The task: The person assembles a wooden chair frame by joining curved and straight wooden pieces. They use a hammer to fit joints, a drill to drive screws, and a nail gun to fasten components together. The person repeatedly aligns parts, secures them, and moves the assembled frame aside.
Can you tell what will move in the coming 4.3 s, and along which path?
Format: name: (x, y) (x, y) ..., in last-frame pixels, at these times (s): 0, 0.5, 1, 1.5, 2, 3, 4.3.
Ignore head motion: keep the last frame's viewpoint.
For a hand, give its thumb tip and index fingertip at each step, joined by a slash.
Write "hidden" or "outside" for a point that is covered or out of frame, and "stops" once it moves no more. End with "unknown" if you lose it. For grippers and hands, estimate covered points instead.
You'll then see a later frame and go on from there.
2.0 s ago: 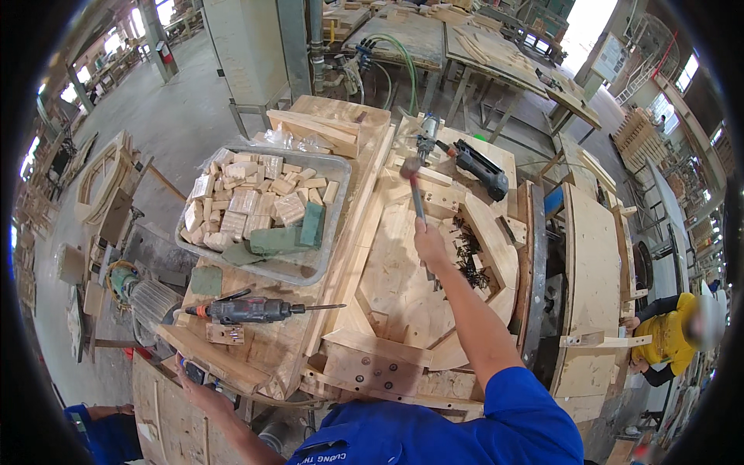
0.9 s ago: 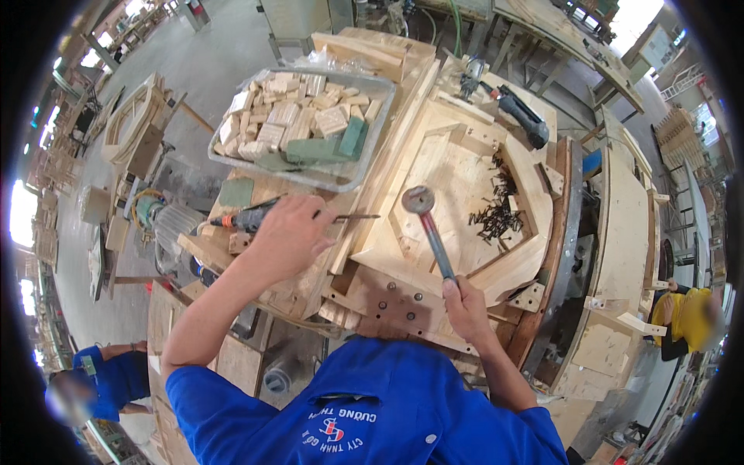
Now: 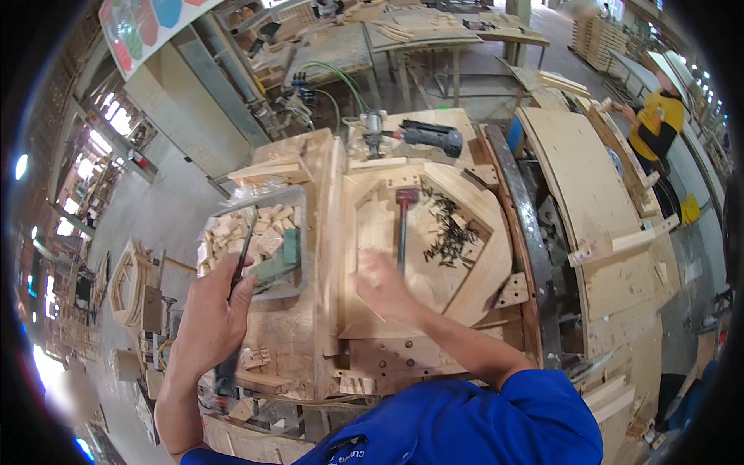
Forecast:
gray pneumatic drill with orange collar: (232, 331) (422, 270) (394, 290) (389, 281) (379, 282) (382, 255) (376, 237)
left hand: (253, 275)/(247, 263) (412, 214)/(412, 216) (428, 241)/(427, 235) (361, 201)/(363, 194) (367, 198)/(369, 195) (377, 201)/(381, 200) (436, 252)/(437, 251)
right hand: (360, 280)/(360, 262) (429, 284)/(419, 270) (407, 301)/(411, 278) (393, 287)/(397, 276) (380, 285)/(384, 279) (374, 252)/(380, 257) (368, 238)/(385, 240)

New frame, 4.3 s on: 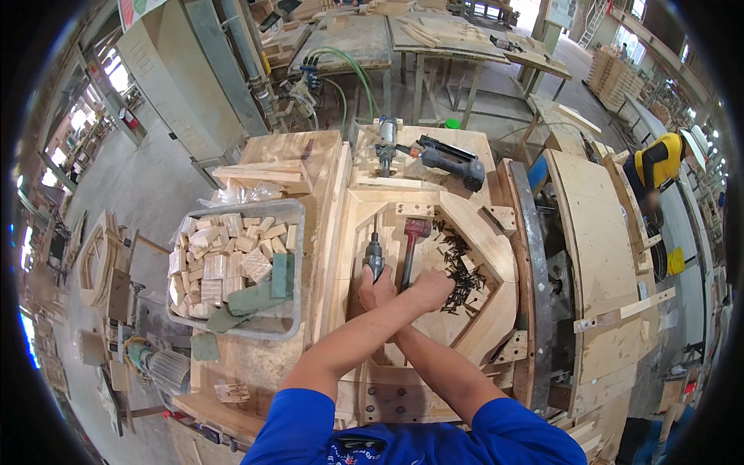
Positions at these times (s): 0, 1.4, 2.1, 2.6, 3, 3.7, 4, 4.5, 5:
gray pneumatic drill with orange collar: (373, 259) (375, 306) (427, 319) (401, 358) (420, 404) (462, 289) (442, 289) (409, 261) (386, 261)
black screw: hidden hidden hidden hidden hidden (409, 365) (397, 362) (376, 356) (367, 345)
left hand: (440, 292)/(441, 290) (433, 301)/(436, 294) (414, 312)/(406, 298) (352, 379)/(353, 371) (379, 410)/(378, 395) (405, 369)/(406, 362) (394, 377)/(401, 376) (377, 358)/(381, 360) (366, 345)/(361, 342)
right hand: (369, 266)/(386, 268) (366, 330)/(372, 308) (430, 304)/(418, 299) (423, 352)/(430, 325) (434, 393)/(423, 369) (456, 264)/(456, 263) (440, 264)/(440, 269) (409, 236)/(403, 247) (379, 241)/(381, 248)

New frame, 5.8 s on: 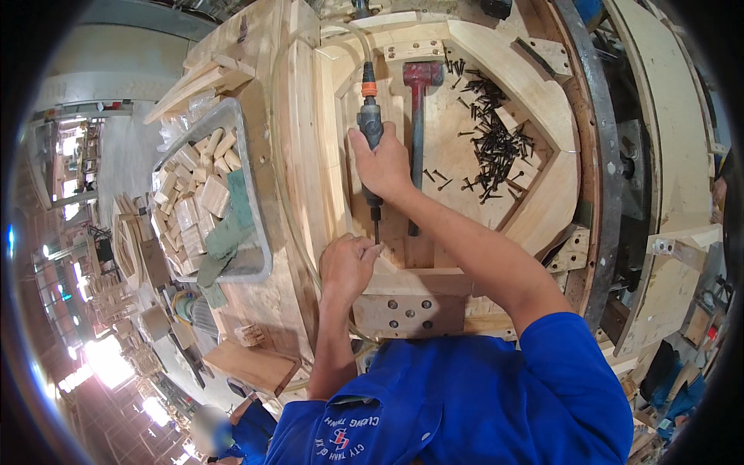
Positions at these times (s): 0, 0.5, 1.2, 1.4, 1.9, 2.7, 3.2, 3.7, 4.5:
gray pneumatic drill with orange collar: (371, 149) (372, 149) (401, 109) (453, 102) (215, 326) (228, 306) stops
dark gray nail gun: (496, 7) (496, 7) (496, 7) (496, 7) (496, 7) (496, 7) outside outside (556, 78)
translucent green air hose: outside outside outside outside outside outside outside (295, 92) (371, 143)
left hand: (377, 249)/(371, 246) (379, 248)/(372, 246) (369, 272)/(329, 252) (366, 300)/(319, 285) (242, 384)/(230, 387) (229, 382)/(225, 376) (234, 377)/(233, 374) (235, 357)/(206, 354) (405, 201)/(377, 191)
right hand: (352, 133)/(375, 137) (354, 139)/(378, 140) (397, 55)/(391, 63) (514, 25)/outside (224, 332)/(208, 295) (328, 74)/(323, 89) outside outside (588, 35)/(551, 50)

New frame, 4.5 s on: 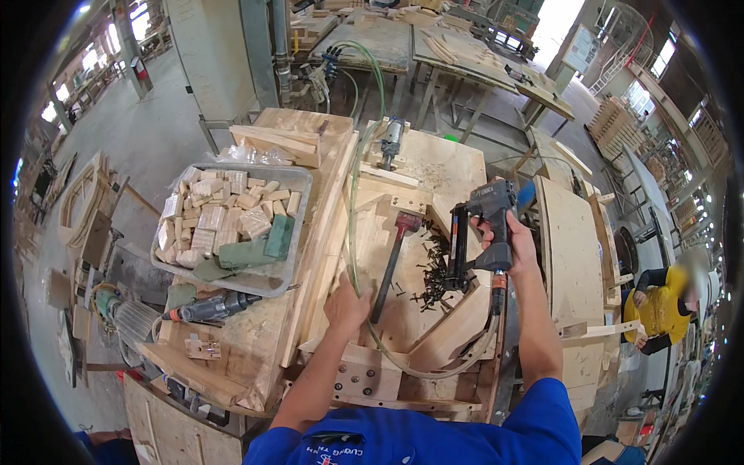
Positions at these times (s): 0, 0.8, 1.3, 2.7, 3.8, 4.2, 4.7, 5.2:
dark gray nail gun: (485, 230) (453, 202) (450, 197) (501, 301) (503, 304) (502, 304) (508, 325) (452, 372)
translucent green air hose: (352, 250) (350, 235) (349, 236) (332, 267) (330, 274) (328, 273) (369, 282) (376, 322)
left hand: (369, 293)/(348, 283) (356, 283)/(343, 271) (355, 283)/(343, 271) (337, 270)/(331, 256) (334, 272)/(328, 258) (332, 273)/(325, 259) (373, 290)/(366, 275) (388, 332)/(384, 318)
right hand: (510, 206)/(487, 214) (462, 180)/(450, 195) (457, 176)/(451, 194) (521, 276)/(505, 289) (523, 280)/(508, 295) (520, 279)/(506, 294) (521, 312)/(508, 320) (453, 370)/(449, 372)

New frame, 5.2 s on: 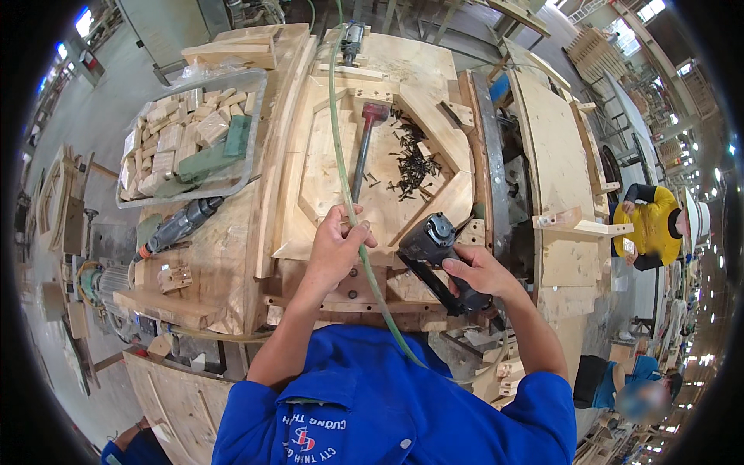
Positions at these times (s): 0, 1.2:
dark gray nail gun: (442, 262) (461, 64)
translucent green air hose: (352, 221) outside
left hand: (365, 225)/(360, 213) (267, 36)/(299, 28)
right hand: (444, 263)/(439, 268) (485, 62)/(474, 54)

